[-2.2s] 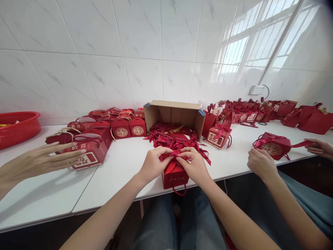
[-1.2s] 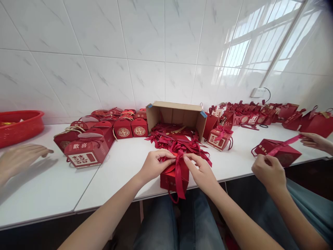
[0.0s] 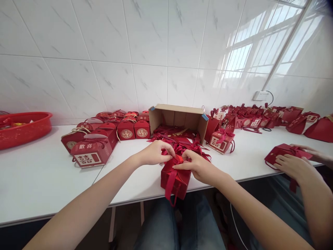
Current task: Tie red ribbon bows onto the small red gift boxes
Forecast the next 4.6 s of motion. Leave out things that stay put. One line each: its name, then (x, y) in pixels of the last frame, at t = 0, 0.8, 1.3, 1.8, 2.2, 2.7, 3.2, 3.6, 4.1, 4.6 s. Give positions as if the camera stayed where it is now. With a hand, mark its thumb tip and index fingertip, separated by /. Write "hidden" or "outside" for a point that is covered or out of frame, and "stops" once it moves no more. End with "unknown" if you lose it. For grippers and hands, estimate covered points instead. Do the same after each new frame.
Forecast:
red satin ribbon: (174, 165) (174, 164) (175, 164) (177, 165) (179, 166) (181, 164) (181, 165) (178, 164) stops
left hand: (170, 158)/(175, 159) (176, 157)/(172, 165) (177, 156)/(168, 160) (182, 160)/(169, 163) (181, 165)/(170, 164) (183, 161)/(171, 162) (183, 167)/(171, 165) (178, 157)/(168, 163) (160, 148)/(166, 150) (156, 174)/(157, 166)
right hand: (187, 165)/(173, 169) (184, 165)/(171, 170) (183, 163)/(174, 161) (184, 160)/(184, 152) (185, 155)/(189, 148) (186, 153)/(191, 149) (187, 154)/(195, 152) (189, 153)/(185, 152) (195, 150)/(188, 150) (176, 196)/(203, 168)

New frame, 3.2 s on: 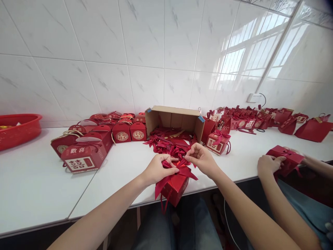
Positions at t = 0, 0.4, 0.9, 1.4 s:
left hand: (180, 170)/(168, 168) (175, 160)/(165, 166) (156, 151)/(163, 153) (152, 178)/(154, 170)
right hand: (184, 157)/(192, 154) (186, 156)/(182, 155) (192, 153)/(185, 152) (174, 200)/(200, 171)

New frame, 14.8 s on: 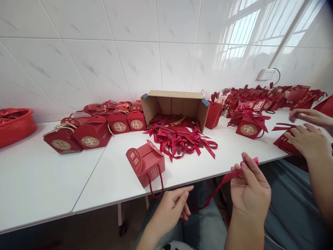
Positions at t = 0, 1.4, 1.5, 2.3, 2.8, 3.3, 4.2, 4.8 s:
small red gift box with white label: (147, 164) (168, 173) (166, 173) (166, 175) stops
red satin ribbon: (224, 181) (186, 180) (183, 177) (184, 179) (194, 163) (168, 156) (159, 156) (157, 153)
left hand: (188, 192)/(193, 188) (158, 155)/(158, 144) (156, 156)/(158, 147) (158, 148)/(160, 150) (158, 153)/(154, 133) (150, 152)/(146, 146) (150, 155)/(145, 148) (150, 155)/(154, 151)
right hand: (240, 163)/(246, 157) (186, 171)/(186, 164) (183, 169)/(185, 163) (184, 163)/(188, 154) (216, 143)/(211, 143) (166, 147)/(166, 152) (163, 155)/(165, 162) (160, 150)/(158, 155)

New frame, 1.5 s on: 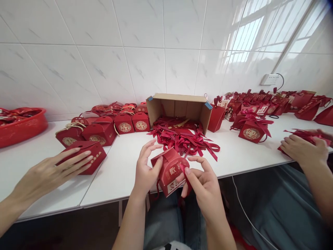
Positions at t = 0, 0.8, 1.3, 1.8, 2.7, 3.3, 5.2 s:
red satin ribbon: (187, 175) (188, 177) (199, 158) (173, 155) (164, 155) (162, 153) (174, 157)
left hand: (161, 155)/(163, 147) (164, 147)/(166, 149) (164, 152)/(161, 132) (156, 151)/(152, 145) (156, 153)/(151, 147) (156, 154)/(159, 150) (143, 160)/(142, 167)
right hand: (188, 167)/(189, 162) (188, 162)/(192, 155) (219, 141)/(214, 141) (171, 146)/(171, 151) (168, 154)/(170, 161) (165, 150)/(164, 155) (200, 162)/(208, 166)

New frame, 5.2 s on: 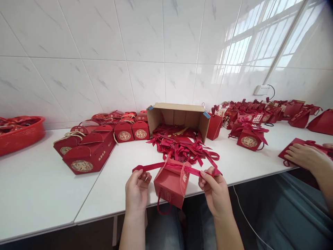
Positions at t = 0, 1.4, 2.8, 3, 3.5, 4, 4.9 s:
red satin ribbon: (175, 167) (171, 166) (172, 165) (173, 164) (173, 156) (172, 143) (175, 164)
left hand: (144, 170)/(142, 177) (138, 130)/(135, 126) (162, 107)/(158, 109) (164, 105)/(158, 107) (172, 107)/(168, 108) (170, 119)/(167, 113) (122, 163)/(129, 155)
right hand: (201, 171)/(209, 176) (212, 125)/(210, 127) (190, 103)/(185, 107) (190, 103)/(185, 107) (183, 105)/(182, 108) (182, 117)/(173, 123) (225, 160)/(225, 165)

